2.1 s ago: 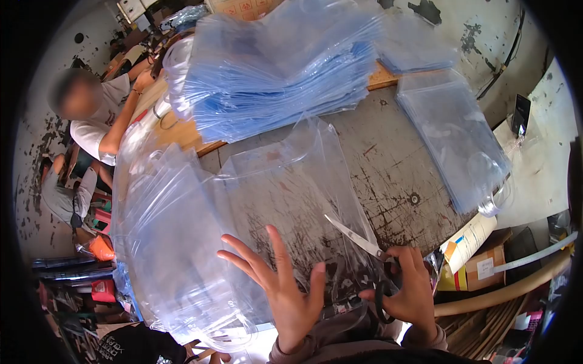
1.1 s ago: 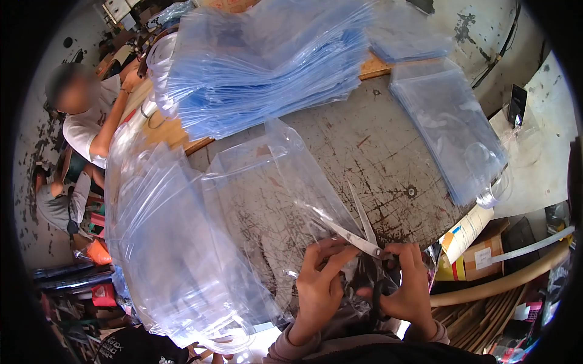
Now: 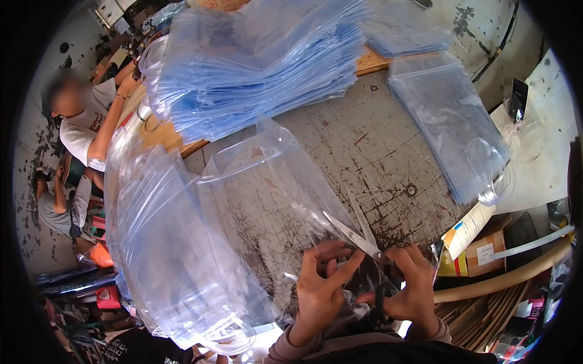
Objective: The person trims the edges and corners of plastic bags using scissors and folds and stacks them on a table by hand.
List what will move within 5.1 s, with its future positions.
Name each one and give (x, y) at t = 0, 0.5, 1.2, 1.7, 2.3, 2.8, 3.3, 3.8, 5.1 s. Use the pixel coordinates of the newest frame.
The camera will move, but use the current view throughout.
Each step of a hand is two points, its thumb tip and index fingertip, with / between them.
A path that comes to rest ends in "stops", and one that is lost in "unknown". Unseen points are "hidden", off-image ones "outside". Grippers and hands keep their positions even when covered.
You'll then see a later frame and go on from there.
black-handled scissors: (377, 255) (380, 253) (381, 253) (381, 251) (378, 254) (377, 254) (376, 257) (375, 253) (408, 208)
clear plastic bag: (275, 217) (278, 218) (277, 216) (278, 216) (278, 218) (276, 220) (276, 220) (275, 221) (284, 237)
left hand: (332, 264)/(362, 250) (333, 267)/(364, 253) (330, 268)/(354, 251) (332, 268)/(357, 252) (330, 270)/(357, 253) (331, 271)/(358, 253) (333, 266)/(355, 259) (330, 269)/(358, 253) (331, 274)/(352, 258)
right hand: (355, 303)/(387, 260) (360, 296)/(393, 253) (379, 285)/(391, 250) (373, 289)/(391, 250) (366, 296)/(393, 252) (364, 296)/(393, 253) (358, 304)/(386, 259) (371, 288)/(385, 250) (415, 245)/(428, 213)

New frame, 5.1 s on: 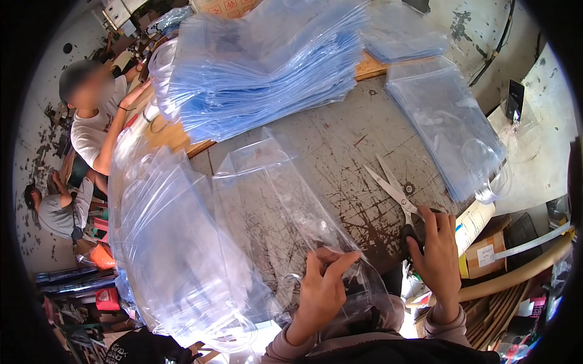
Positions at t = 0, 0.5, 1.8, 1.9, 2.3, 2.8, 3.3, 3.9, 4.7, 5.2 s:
clear plastic bag: (287, 232) (290, 229) (281, 230) (279, 236) (278, 236) (277, 235) (285, 246) (283, 262) (277, 311) (279, 305)
left hand: (332, 269)/(353, 251) (335, 269)/(352, 254) (342, 280)/(348, 278) (341, 279)/(347, 277) (346, 278)/(353, 276) (348, 277)/(356, 275) (321, 296)/(314, 284) (273, 303)/(278, 299) outside/(228, 332) (263, 257)/(287, 240)
right hand: (414, 241)/(425, 209) (374, 258)/(368, 242) (338, 224)/(330, 215) (340, 216)/(334, 208) (340, 237)/(342, 224) (345, 241)/(354, 234) (342, 299)/(339, 291) (344, 308)/(339, 294) (357, 310)/(370, 312) (321, 298)/(324, 291)

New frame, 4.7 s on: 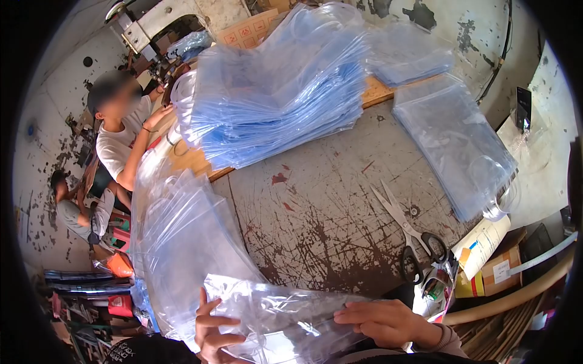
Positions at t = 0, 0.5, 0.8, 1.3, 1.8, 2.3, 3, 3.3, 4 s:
black-handled scissors: (406, 227) (406, 227) (406, 227) (406, 227) (404, 226) (410, 231) (419, 295) (388, 314) (377, 300)
clear plastic bag: (282, 320) (288, 318) (317, 302) (318, 301) (319, 300) (310, 295) (315, 302) (315, 307) (312, 301)
left hand: outside/(237, 336) (271, 272)/(293, 258) (337, 281)/(333, 272) (333, 273)/(335, 269) (337, 268)/(336, 261) (302, 242)/(299, 239) (312, 250)/(310, 251) stops
right hand: (357, 325)/(368, 327) (327, 313)/(330, 307) (354, 282)/(360, 279) (353, 282)/(357, 276) (404, 263)/(410, 240) (420, 261)/(424, 236) (406, 332)/(411, 302) (391, 345)/(389, 324) (379, 337)/(381, 310)

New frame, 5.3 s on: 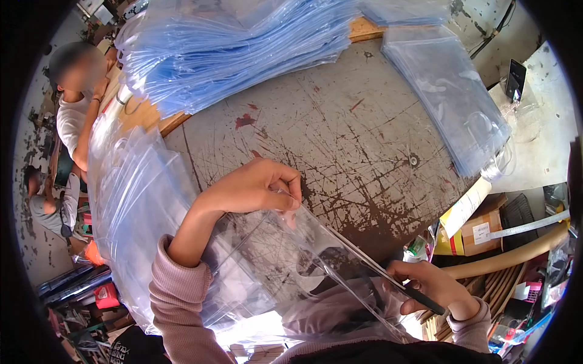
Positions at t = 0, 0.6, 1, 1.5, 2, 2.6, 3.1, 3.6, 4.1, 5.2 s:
clear plastic bag: (305, 278) (298, 277) (298, 276) (296, 275) (294, 274) (296, 273) (293, 276) (292, 275) (294, 272) (300, 294)
left hand: (297, 205)/(293, 208) (295, 207)/(291, 208) (295, 206)/(292, 207) (294, 205)/(292, 207) (297, 204)/(293, 206) (297, 203)/(293, 204) (297, 204)/(293, 206) (297, 203)/(295, 205) (295, 204)/(292, 205) (322, 253)/(324, 245)
right hand: (392, 317)/(385, 285) (384, 317)/(380, 276) (383, 319)/(378, 278) (387, 315)/(380, 279) (384, 316)/(378, 277) (383, 314)/(375, 280) (381, 305)/(371, 278) (381, 306)/(376, 280) (389, 307)/(378, 282) (392, 318)/(379, 289)

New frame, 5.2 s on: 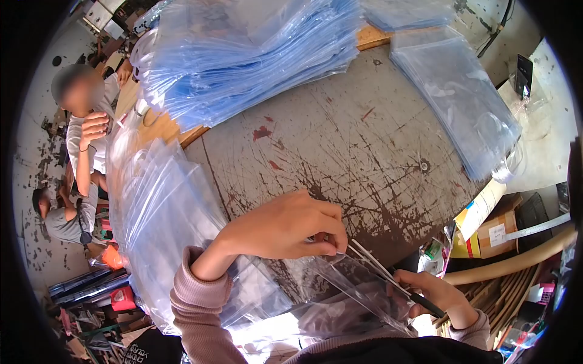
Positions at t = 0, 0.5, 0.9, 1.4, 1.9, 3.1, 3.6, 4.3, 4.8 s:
black-handled scissors: (394, 282) (406, 292) (403, 288) (399, 285) (373, 276) (369, 279) (367, 274) stops
clear plastic bag: (314, 296) (314, 301) (321, 295) (323, 293) (304, 290) (304, 287) (300, 282) stops
left hand: (335, 257)/(338, 250) (333, 255)/(340, 251) (348, 254)/(347, 248) (345, 247)/(358, 236) (318, 232)/(306, 212) (325, 231)/(309, 223) (308, 224)/(307, 222) (310, 214)/(308, 218) (308, 215)/(307, 217)
right hand: (402, 321)/(392, 292) (420, 328)/(407, 299) (412, 325)/(402, 299) (410, 327)/(402, 294) (383, 316)/(381, 282) (370, 322)/(373, 283) (375, 320)/(376, 284) (381, 322)/(382, 290) (385, 322)/(379, 288)

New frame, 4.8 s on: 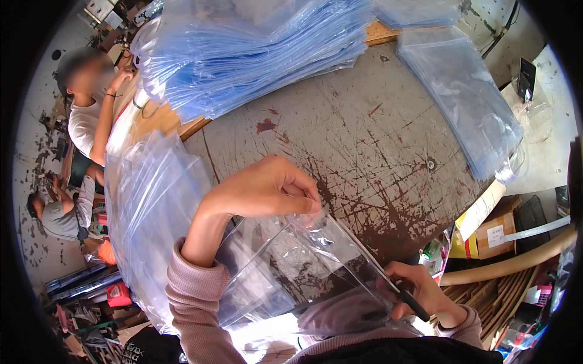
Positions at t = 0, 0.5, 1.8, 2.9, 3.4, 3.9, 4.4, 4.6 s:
black-handled scissors: (381, 270) (378, 273) (410, 186) (432, 223) stops
clear plastic bag: (305, 277) (302, 277) (311, 282) (344, 237) (359, 208) (393, 190) (464, 95) (460, 95)
left hand: (315, 211)/(312, 214) (318, 212)/(315, 214) (311, 229)/(322, 216) (281, 154)/(295, 126) (313, 156)/(315, 152) (312, 154)/(313, 146) (311, 154)/(316, 141) (306, 154)/(314, 140)
right hand: (391, 321)/(383, 287) (377, 321)/(381, 284) (413, 230)/(429, 190) (464, 228)/(464, 230) (462, 245)/(472, 233) (492, 237)/(507, 214) (521, 128)/(524, 121) (518, 129)/(518, 126)

